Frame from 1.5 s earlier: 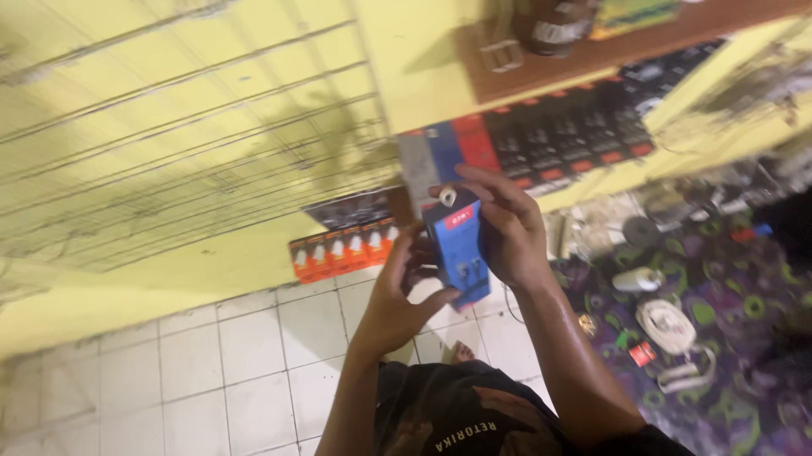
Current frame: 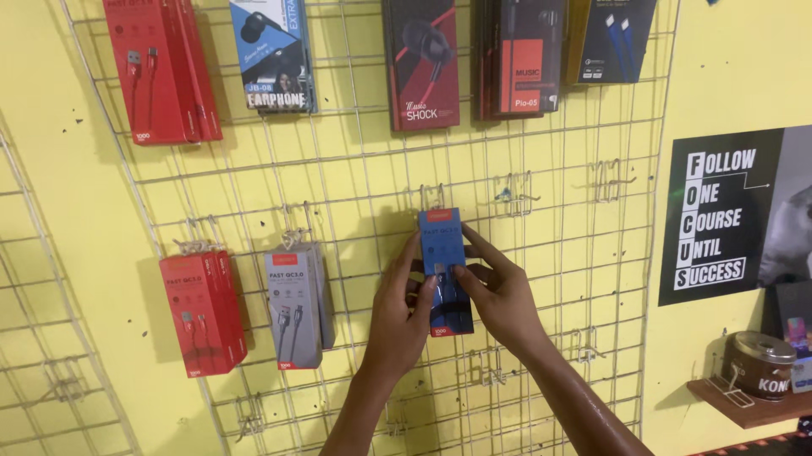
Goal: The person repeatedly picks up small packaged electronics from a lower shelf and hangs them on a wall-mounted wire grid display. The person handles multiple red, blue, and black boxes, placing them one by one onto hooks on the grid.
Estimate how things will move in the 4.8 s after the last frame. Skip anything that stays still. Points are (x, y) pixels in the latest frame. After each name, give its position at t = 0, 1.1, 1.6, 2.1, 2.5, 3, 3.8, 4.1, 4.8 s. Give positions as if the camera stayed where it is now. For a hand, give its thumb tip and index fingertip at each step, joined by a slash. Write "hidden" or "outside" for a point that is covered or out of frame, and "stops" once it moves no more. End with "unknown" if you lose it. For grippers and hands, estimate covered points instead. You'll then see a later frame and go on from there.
blue cable box: outside outside outside outside outside outside (571, 384) (553, 273) (524, 255)
left hand: (433, 279)/(418, 229) outside outside outside outside outside (613, 450)/(572, 385) (598, 330)/(568, 269) (567, 308)/(538, 248)
right hand: (457, 271)/(461, 225) outside outside outside outside outside (602, 404)/(600, 338) (587, 284)/(590, 234) (553, 265)/(550, 224)

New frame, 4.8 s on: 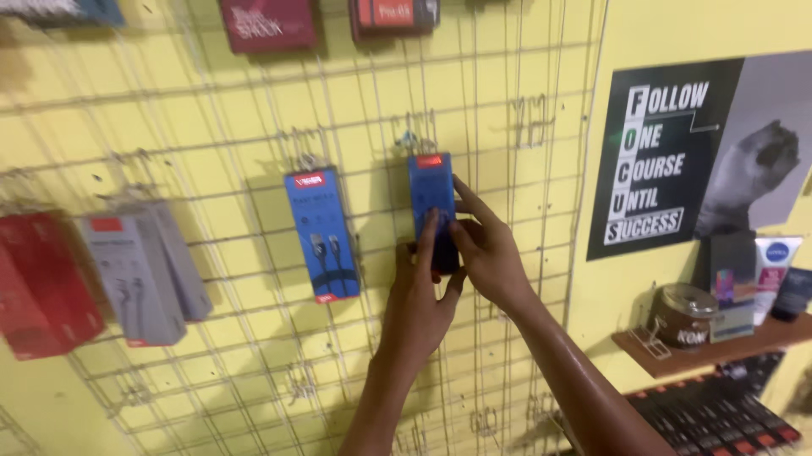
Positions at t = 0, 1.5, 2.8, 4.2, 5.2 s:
blue cable box: (433, 210) hidden hidden (412, 183) hidden
red cable box: (648, 438) (648, 438) outside (442, 221) (429, 222)
left hand: (464, 273)/(432, 204) outside outside (444, 246)/(414, 177) (429, 240)/(400, 183)
right hand: (453, 224)/(453, 174) outside outside (459, 240)/(470, 172) (447, 233)/(452, 177)

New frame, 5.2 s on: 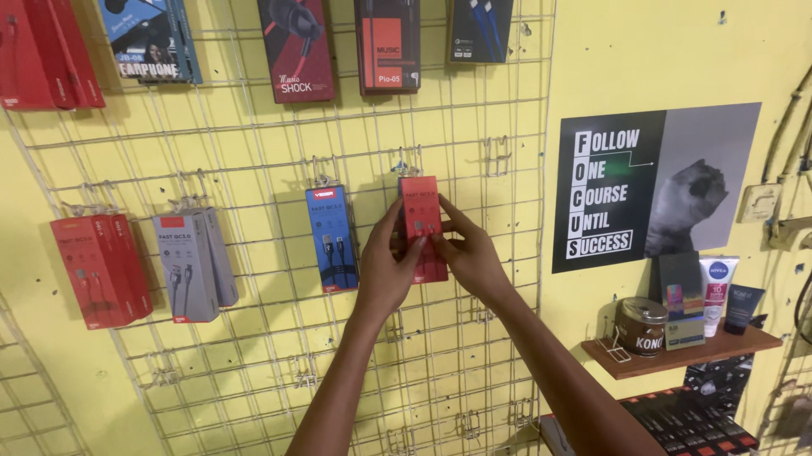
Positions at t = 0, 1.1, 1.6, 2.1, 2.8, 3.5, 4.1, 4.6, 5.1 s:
grey cable box: (572, 453) (572, 453) (572, 453) outside outside (497, 314) (509, 213) (495, 206) hidden
left hand: (421, 239)/(400, 194) outside/(540, 451) outside outside outside/(597, 454) (501, 332)/(475, 286) (506, 230)/(491, 185) (525, 298)/(503, 265) (672, 447)/(660, 426)
right hand: (435, 234)/(440, 192) outside outside outside outside/(617, 424) (507, 303)/(510, 265) (519, 196)/(525, 165) (539, 270)/(541, 241) outside

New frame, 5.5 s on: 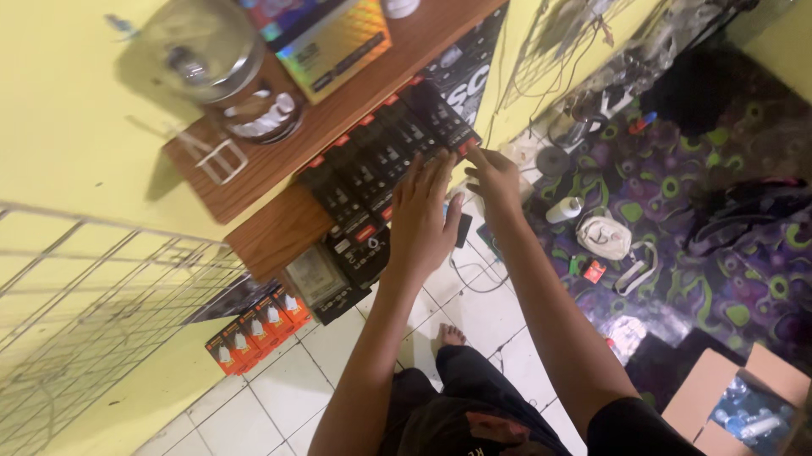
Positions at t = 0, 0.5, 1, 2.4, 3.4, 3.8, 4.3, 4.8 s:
black cable box: (445, 117) (514, 135) (464, 249) hidden hidden hidden hidden hidden
black cable box: (416, 133) (416, 133) (416, 133) (416, 133) (416, 133) (432, 137) (383, 241) outside
left hand: (459, 194)/(449, 153) (474, 165)/(461, 122) (458, 303)/(427, 226) unknown
right hand: (473, 146)/(468, 151) (558, 153)/(551, 152) (459, 224)/(470, 153) unknown

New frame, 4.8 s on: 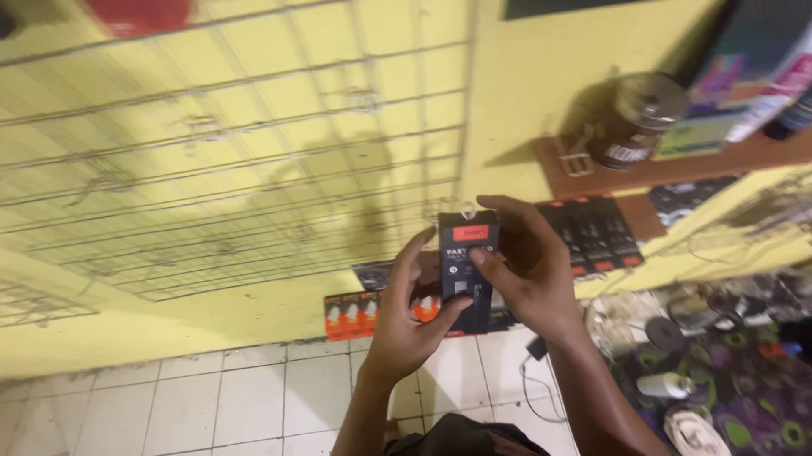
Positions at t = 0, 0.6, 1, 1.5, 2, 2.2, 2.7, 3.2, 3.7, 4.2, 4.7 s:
black cable box: (468, 271) outside outside outside (128, 67) (314, 188) (375, 181) (370, 154) stops
black cable box: (612, 232) (612, 232) (612, 232) (612, 232) (612, 232) (612, 232) (612, 232) (612, 232) (612, 232) (643, 240) (675, 262)
left hand: (469, 300)/(431, 227) (275, 24)/outside outside outside (77, 130)/outside (284, 221)/(247, 149) (360, 209)/(334, 152) (380, 214)/(356, 169) (573, 290)/(578, 248) (620, 287)/(627, 246) (580, 264)/(572, 215)
right hand: (474, 256)/(484, 202) outside outside outside (134, 100)/outside (322, 209)/(343, 139) (380, 201)/(391, 143) (405, 202)/(416, 150) (630, 285)/(649, 284) (664, 272)/(673, 268) (691, 249)/(736, 203)

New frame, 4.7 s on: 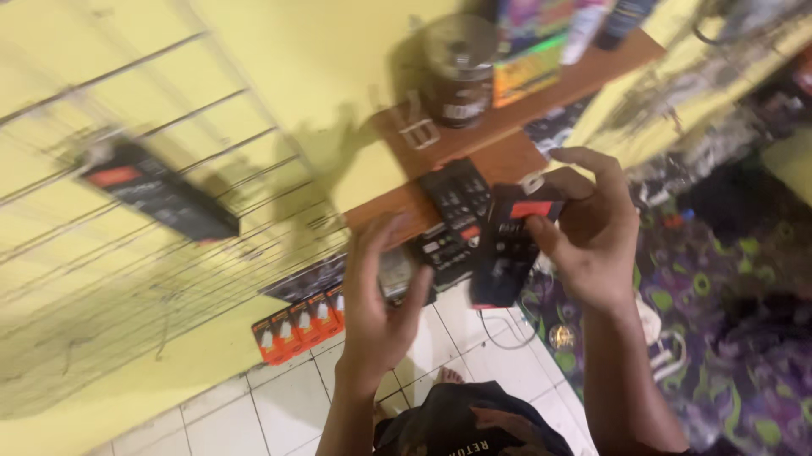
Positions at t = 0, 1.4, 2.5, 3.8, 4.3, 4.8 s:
black cable box: (511, 244) (153, 208) (166, 228) stops
black cable box: (472, 187) (472, 187) (475, 199) outside outside (13, 266)
left hand: (428, 267)/(400, 218) (159, 247)/(93, 217) (455, 258)/(449, 237) outside outside outside
right hand: (530, 218)/(560, 156) (168, 219)/(175, 186) (497, 223)/(507, 221) outside/(2, 419) outside outside

